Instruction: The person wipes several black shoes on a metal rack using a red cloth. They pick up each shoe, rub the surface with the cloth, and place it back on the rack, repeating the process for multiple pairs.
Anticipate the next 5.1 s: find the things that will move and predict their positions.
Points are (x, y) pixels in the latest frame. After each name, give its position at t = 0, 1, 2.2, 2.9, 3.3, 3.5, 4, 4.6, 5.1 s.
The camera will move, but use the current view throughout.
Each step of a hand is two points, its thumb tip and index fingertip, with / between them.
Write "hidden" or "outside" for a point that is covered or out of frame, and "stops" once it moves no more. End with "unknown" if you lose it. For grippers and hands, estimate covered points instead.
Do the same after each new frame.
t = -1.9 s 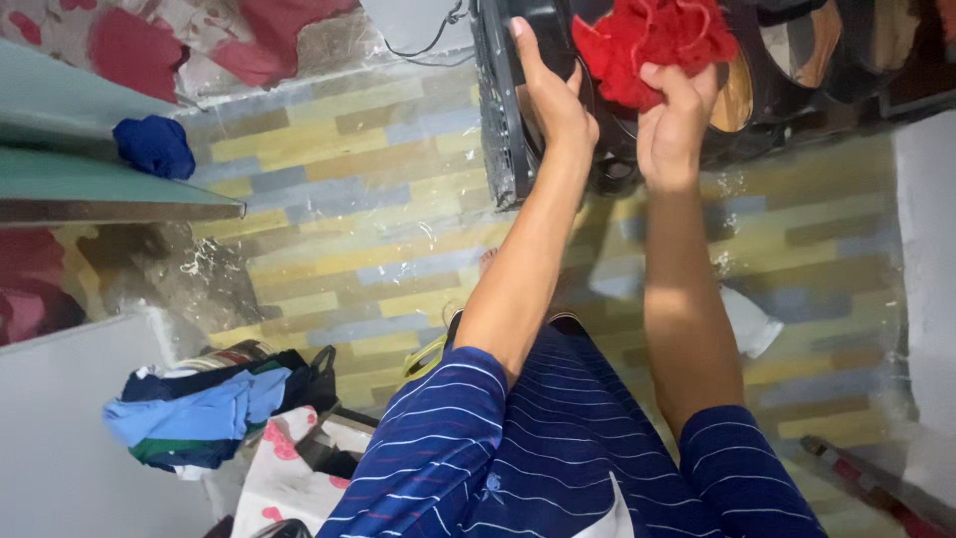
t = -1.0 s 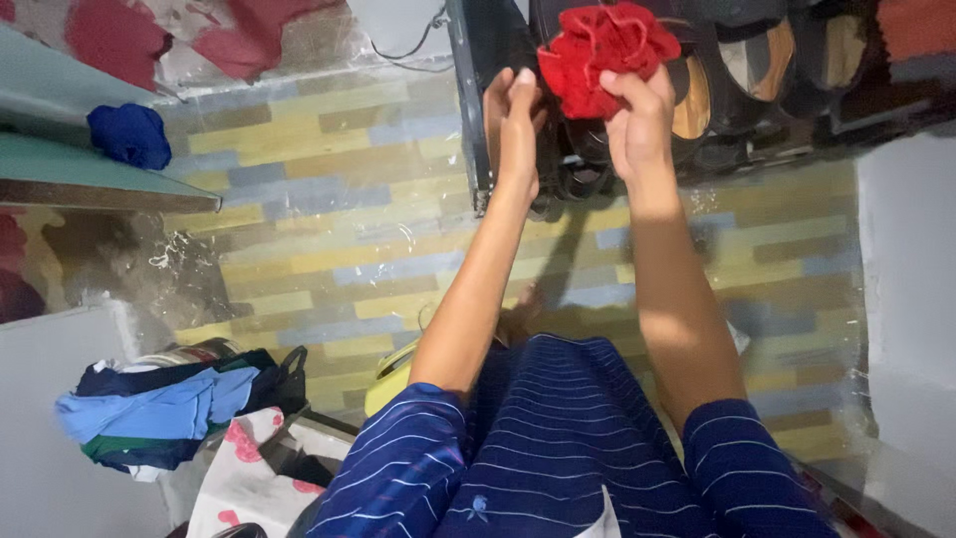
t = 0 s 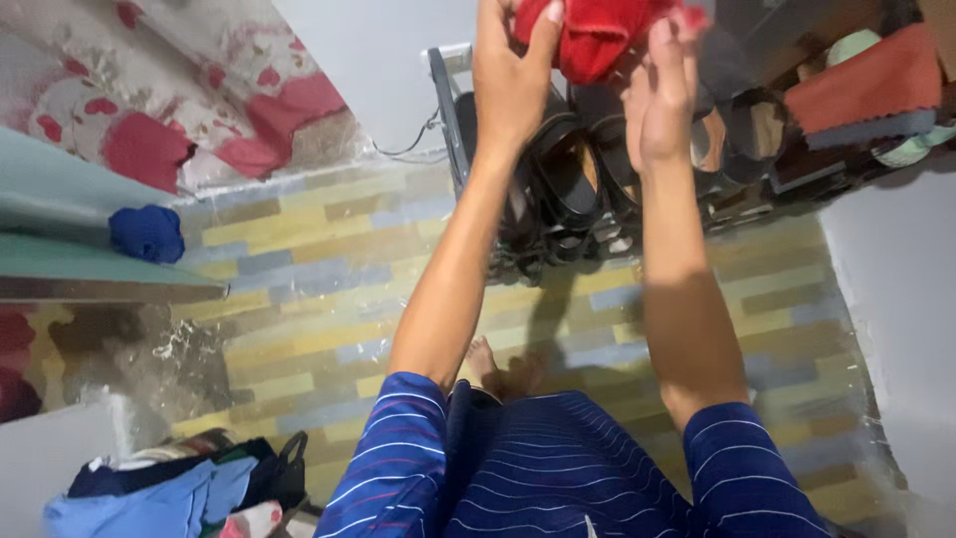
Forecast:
red cloth: (600, 30) (607, 50) (597, 97) (593, 127) (561, 141) (541, 150) (543, 133) (548, 111) (596, 66)
left hand: (554, 10)/outside (556, 3)/outside (542, 39)/(576, 45) (560, 92)/(551, 99) (511, 168)/(495, 147) (500, 151)/(488, 136) (500, 130)/(496, 111) (503, 102)/(500, 79) (531, 57)/(524, 21)
right hand: (668, 38)/(654, 2) outside (613, 64)/(607, 42) (610, 107)/(606, 78) (588, 117)/(578, 97) (565, 133)/(550, 115) (575, 110)/(553, 96) (588, 85)/(566, 70) (652, 31)/(619, 10)

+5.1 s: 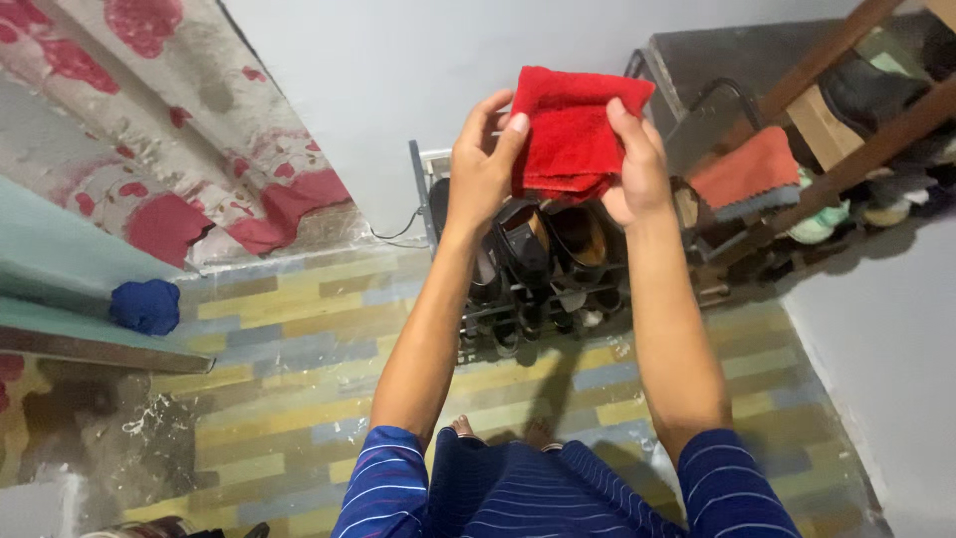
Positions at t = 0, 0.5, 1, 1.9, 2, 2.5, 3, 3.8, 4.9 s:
red cloth: (575, 130) (589, 121) (550, 139) (644, 135) (652, 127) (683, 104) (710, 71) outside (698, 2)
plain dusty black slip-on shoe: (618, 154) (618, 154) (618, 154) (618, 154) (607, 138) (649, 90) (683, 5) outside outside
left hand: (521, 121)/(515, 95) (540, 128)/(533, 107) (519, 134)/(519, 118) (592, 189)/(599, 196) (597, 176)/(606, 182) (614, 138)/(642, 150) (626, 115)/(632, 124) (691, 14)/(745, 3) outside
right hand: (620, 103)/(592, 88) (638, 93)/(605, 79) (569, 133)/(557, 121) (665, 125)/(658, 110) (675, 115)/(665, 101) (733, 84)/(693, 77) (766, 50)/(730, 41) (748, 21)/outside (707, 2)/outside

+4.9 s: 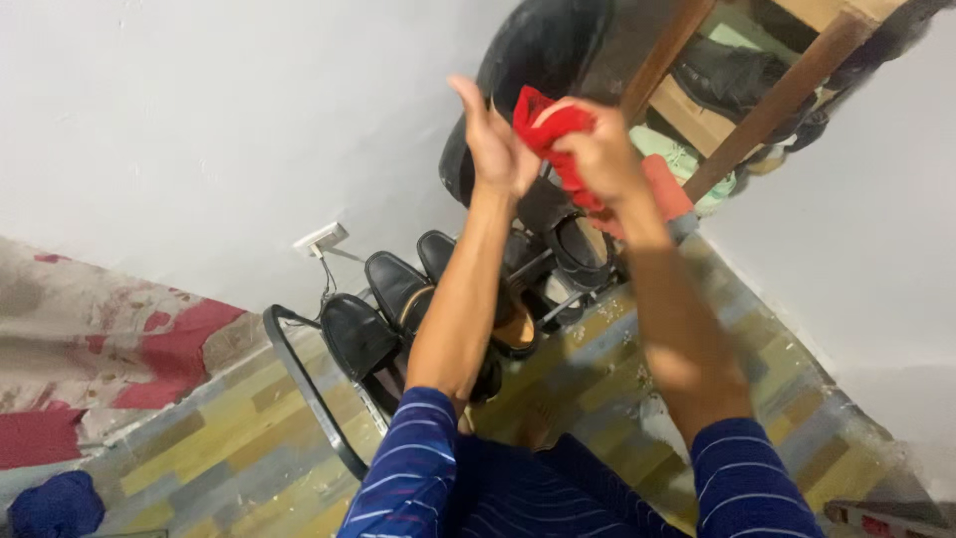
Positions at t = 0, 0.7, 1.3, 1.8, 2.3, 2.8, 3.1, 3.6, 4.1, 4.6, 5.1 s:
red cloth: (556, 138) (544, 61) (736, 137) (781, 128) (882, 203) (824, 169) (854, 189) (745, 150) (705, 192) (675, 223) (752, 119)
plain dusty black slip-on shoe: (523, 82) (497, 110) (597, 119) (681, 161) (682, 159) (662, 192) (661, 175) (647, 169) (718, 151) (694, 120) (693, 142)
left hand: (453, 82)/(533, 51) (454, 75)/(523, 41) (532, 79)/(628, 65) (645, 114)/(737, 112) (740, 187)/(734, 154) (726, 248)/(747, 201) (711, 232)/(726, 180) (701, 221)/(726, 185) (664, 131)/(721, 122) (602, 79)/(714, 66) (623, 113)/(717, 110)
right hand: (566, 135)/(552, 117) (523, 111)/(512, 56) (774, 130)/(782, 103) (749, 152)/(782, 94) (918, 202)/(884, 194) (805, 201)/(802, 165) (908, 187)/(891, 171) (738, 183)/(741, 153) unknown

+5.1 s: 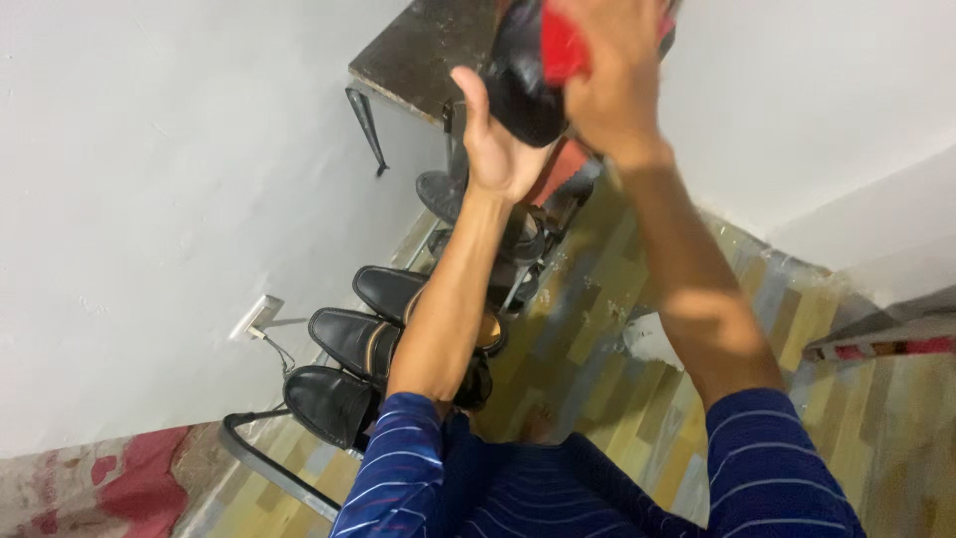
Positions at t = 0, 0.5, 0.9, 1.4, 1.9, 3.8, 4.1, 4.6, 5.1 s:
red cloth: (583, 37) (541, 119) (662, 45) (542, 62) (512, 94) (535, 211) (639, 175) (612, 116) (573, 151)
plain dusty black slip-on shoe: (530, 82) (507, 60) (512, 81) (475, 65) (461, 84) (481, 128) (531, 144) (541, 129) (502, 134)
left hand: (456, 76)/(543, 40) (412, 72)/(516, 57) (411, 72)/(506, 27) (381, 59)/outside (405, 80)/(476, 37) (402, 112)/(421, 74) (450, 98)/(484, 72) (562, 101)/(580, 102) (467, 85)/(543, 66)
right hand: (586, 62)/(565, 12) (566, 102)/(547, 94) (705, 5)/outside (530, 89)/(546, 38) (500, 125)/(512, 76) (542, 227)/(537, 206) (673, 175)/(660, 158) (607, 120)/(623, 84) (563, 185)/(561, 156)

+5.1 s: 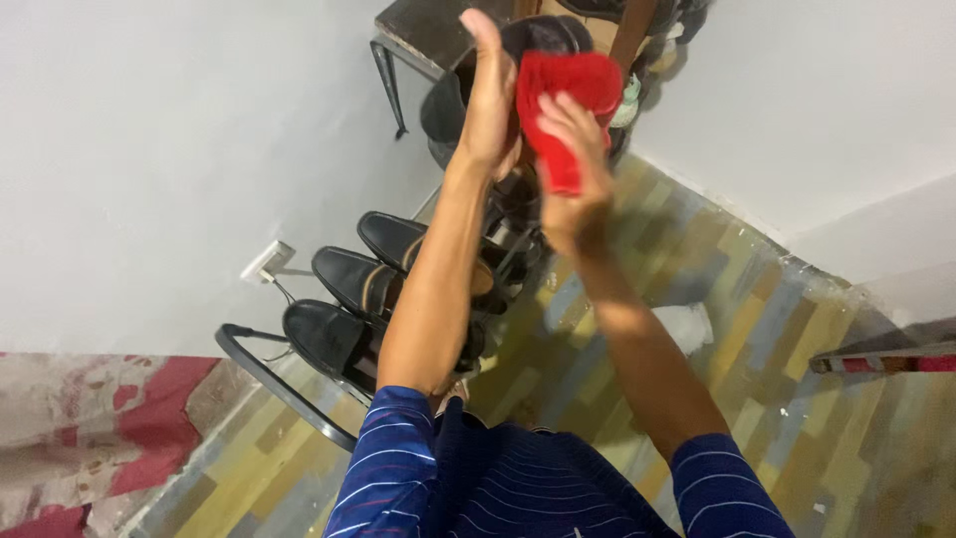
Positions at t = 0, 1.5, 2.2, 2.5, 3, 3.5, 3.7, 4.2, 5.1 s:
red cloth: (568, 108) (655, 54) (572, 145) (613, 140) (595, 101) (523, 69) (549, 93) (597, 71) (571, 164)
plain dusty black slip-on shoe: (500, 90) (571, 79) (507, 100) (524, 102) (524, 103) (484, 98) (470, 98) (485, 130) (494, 101)
left hand: (466, 31)/(549, 24) (606, 79)/(583, 104) (450, 31)/(474, 16) (471, 32)/(504, 37) (535, 38)/(538, 39) (469, 43)/(506, 82) (414, 53)/(441, 55) (506, 84)/(521, 94) (396, 75)/(494, 48)
right hand: (555, 143)/(555, 112) (636, 55)/(655, 5) (572, 165)/(570, 135) (622, 142)/(618, 109) (594, 98)/(596, 71) (524, 109)/(522, 65) (551, 127)/(545, 89) (586, 85)/(600, 59) (612, 148)/(594, 134)

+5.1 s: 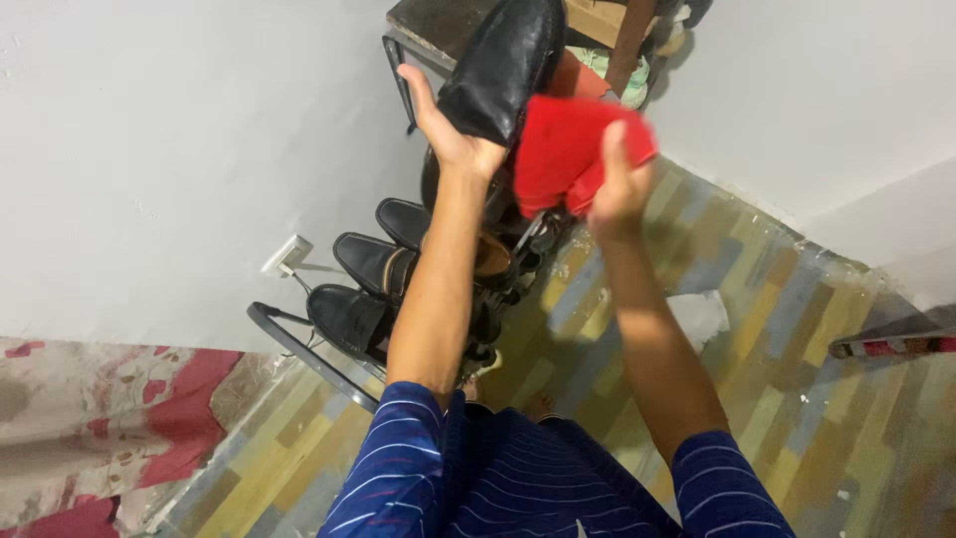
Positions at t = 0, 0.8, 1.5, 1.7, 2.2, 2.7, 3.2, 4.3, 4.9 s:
red cloth: (575, 149) (636, 80) (601, 51) (562, 105) (543, 198) (573, 160) (614, 120) (623, 105) (594, 113)
plain dusty black slip-on shoe: (496, 90) (560, 81) (538, 70) (524, 61) (491, 81) (524, 91) (508, 67) (516, 68) (502, 77)
left hand: (398, 67)/(495, 37) (492, 75)/(586, 68) (478, 78)/(563, 40) (452, 54)/(546, 28) (374, 45)/outside (525, 67)/(540, 65) (550, 77)/(544, 69) (539, 56)/(536, 45) (553, 99)/(550, 97)
right hand: (616, 131)/(598, 119) (604, 94)/(666, 67) (578, 82)/(613, 37) (542, 139)/(563, 93) (561, 182)/(548, 168) (611, 131)/(575, 107) (591, 131)/(608, 107) (611, 111)/(625, 89) (575, 106)/(592, 94)

